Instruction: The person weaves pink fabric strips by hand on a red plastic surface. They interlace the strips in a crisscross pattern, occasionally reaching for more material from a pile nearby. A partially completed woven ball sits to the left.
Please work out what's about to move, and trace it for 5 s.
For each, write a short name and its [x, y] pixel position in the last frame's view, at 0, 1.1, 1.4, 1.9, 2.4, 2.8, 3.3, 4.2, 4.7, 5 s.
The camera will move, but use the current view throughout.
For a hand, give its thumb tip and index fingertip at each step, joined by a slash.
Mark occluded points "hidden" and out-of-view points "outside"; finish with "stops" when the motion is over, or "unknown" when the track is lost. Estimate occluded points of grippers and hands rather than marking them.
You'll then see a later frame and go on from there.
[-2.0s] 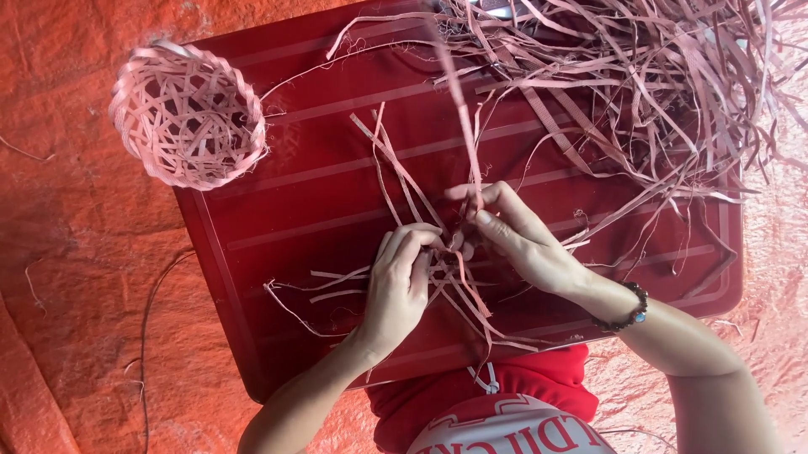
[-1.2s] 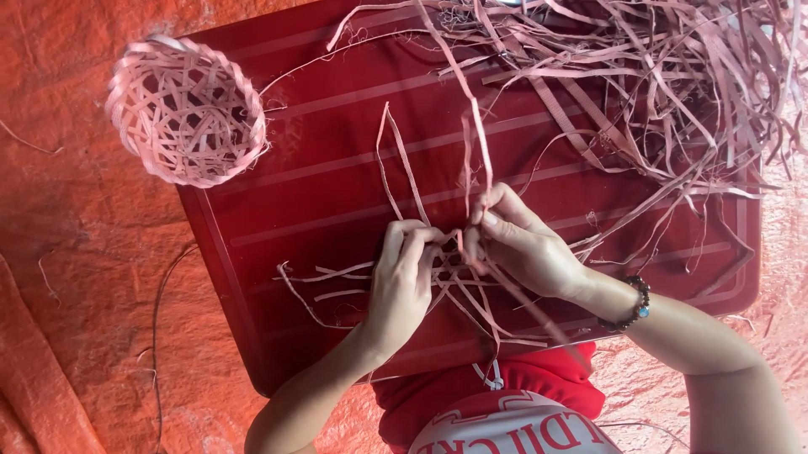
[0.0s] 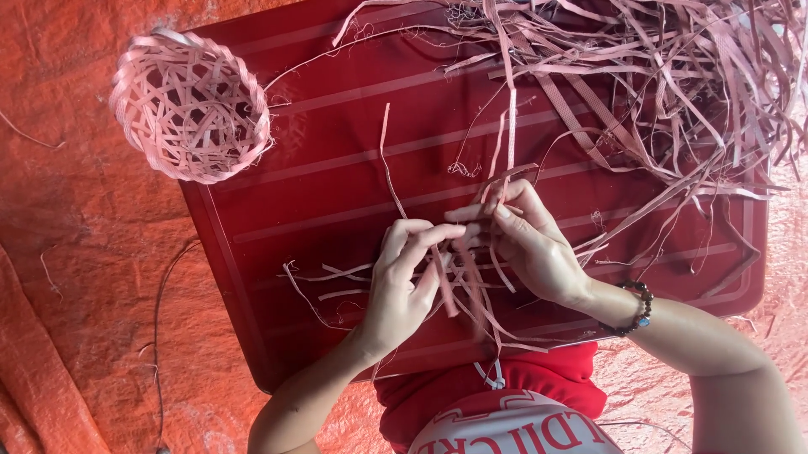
long thin pink strip: [502, 192] [501, 238] [498, 236] [498, 236] [498, 232] [498, 227] [502, 221] [502, 212] [496, 214] [495, 227]
left hand: [445, 254]/[457, 229] [438, 262]/[452, 255] [452, 243]/[412, 201] [441, 244]/[439, 222] [445, 241]/[451, 237] [446, 246]/[472, 230] [439, 251]/[481, 227] [447, 255]/[483, 230] [456, 265]/[472, 238] [462, 265]/[472, 238]
right hand: [501, 207]/[492, 208] [514, 241]/[519, 245] [510, 239]/[521, 239] [509, 236]/[521, 240] [511, 236]/[517, 231] [511, 224]/[523, 221] [513, 240]/[523, 233] [494, 245]/[485, 226] [498, 233]/[484, 220] [504, 225]/[479, 202]

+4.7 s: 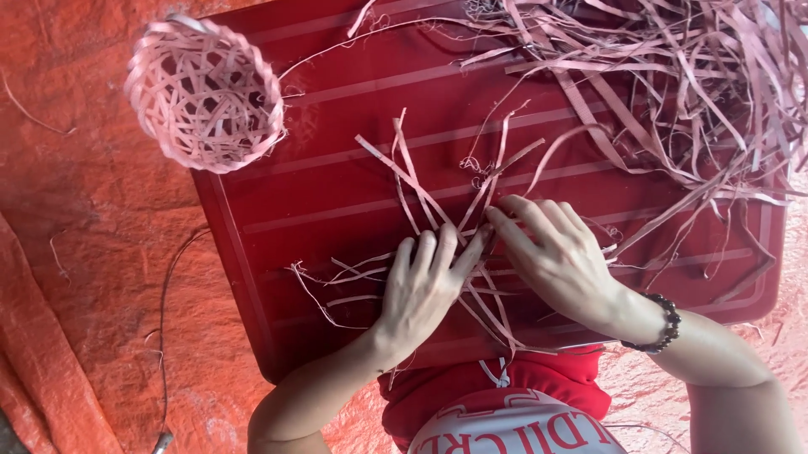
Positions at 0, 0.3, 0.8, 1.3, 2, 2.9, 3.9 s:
long thin pink strip: [508, 212] [507, 225] [520, 233] hidden hidden hidden hidden
left hand: [464, 262]/[482, 236] [470, 263]/[482, 236] [452, 255]/[471, 227] [448, 297]/[456, 243] [435, 263]/[454, 240] [447, 248]/[428, 195] [434, 237]/[452, 229]
right hand: [509, 231]/[495, 218] [515, 224]/[491, 200] [532, 236]/[501, 200] [476, 274]/[475, 239] [488, 264]/[474, 239] [488, 264]/[480, 240] [476, 250]/[468, 224]

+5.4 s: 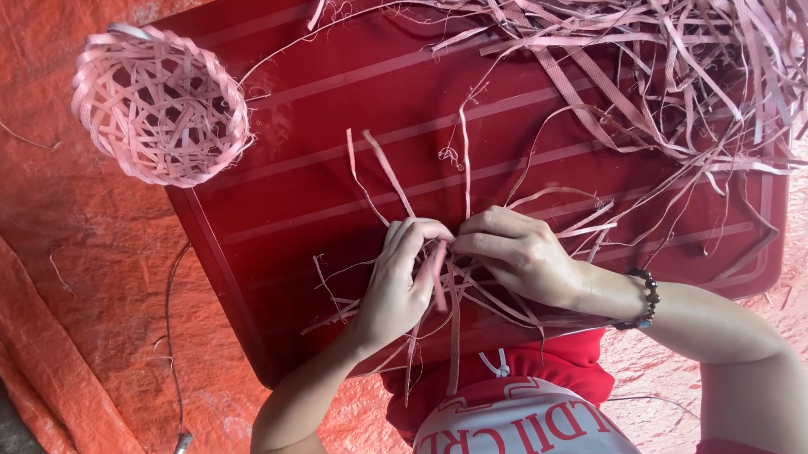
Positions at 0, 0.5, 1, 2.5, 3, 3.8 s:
woven lattice of pink strips: [449, 265] [458, 261] [453, 258] [459, 258] [457, 252] [455, 246]
left hand: [442, 249]/[456, 237] [448, 248]/[467, 241] [451, 288]/[446, 244] [450, 269]/[457, 256] [457, 275]/[444, 234] [458, 267]/[442, 235]
right hand: [472, 241]/[453, 251] [462, 236]/[461, 228] [471, 262]/[463, 233] [490, 257]/[468, 239] [483, 258]/[473, 226] [481, 251]/[477, 236]

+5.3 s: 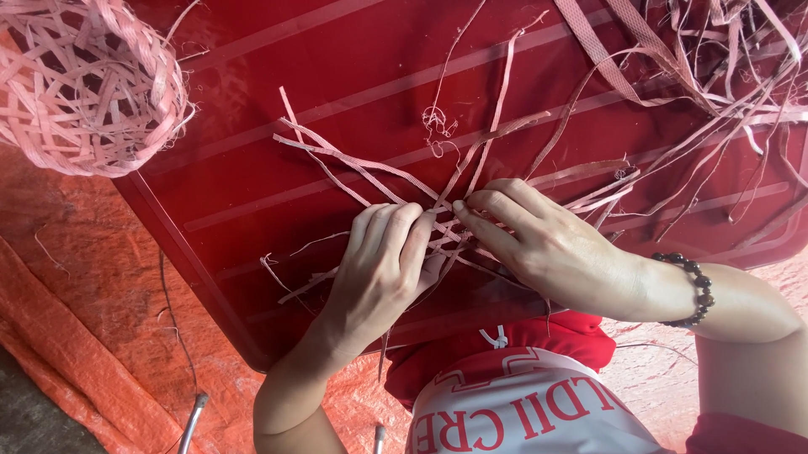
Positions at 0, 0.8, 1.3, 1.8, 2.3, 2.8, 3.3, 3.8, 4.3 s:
woven lattice of pink strips: [446, 230] [443, 230] [443, 224] stops
left hand: [428, 229]/[431, 214] [421, 225]/[428, 214] [437, 254]/[434, 200] [416, 240]/[418, 206] [414, 231]/[432, 225] [394, 227]/[425, 223] [417, 232]/[421, 206] [422, 249]/[418, 208] [416, 246]/[416, 209]
right hand: [491, 233]/[459, 210] [485, 235]/[457, 210] [490, 227]/[461, 200] [477, 222]/[461, 190] stops

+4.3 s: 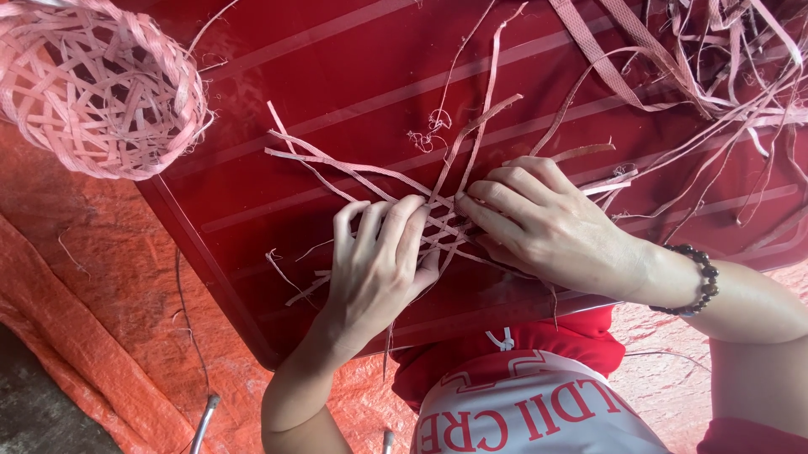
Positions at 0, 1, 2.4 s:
woven lattice of pink strips: [441, 226] [445, 258] [448, 203]
left hand: [421, 248]/[421, 211] [400, 265]/[395, 256] [434, 240]/[431, 219]
right hand: [475, 226]/[459, 196] [515, 240]/[527, 220] [479, 216]/[481, 204]

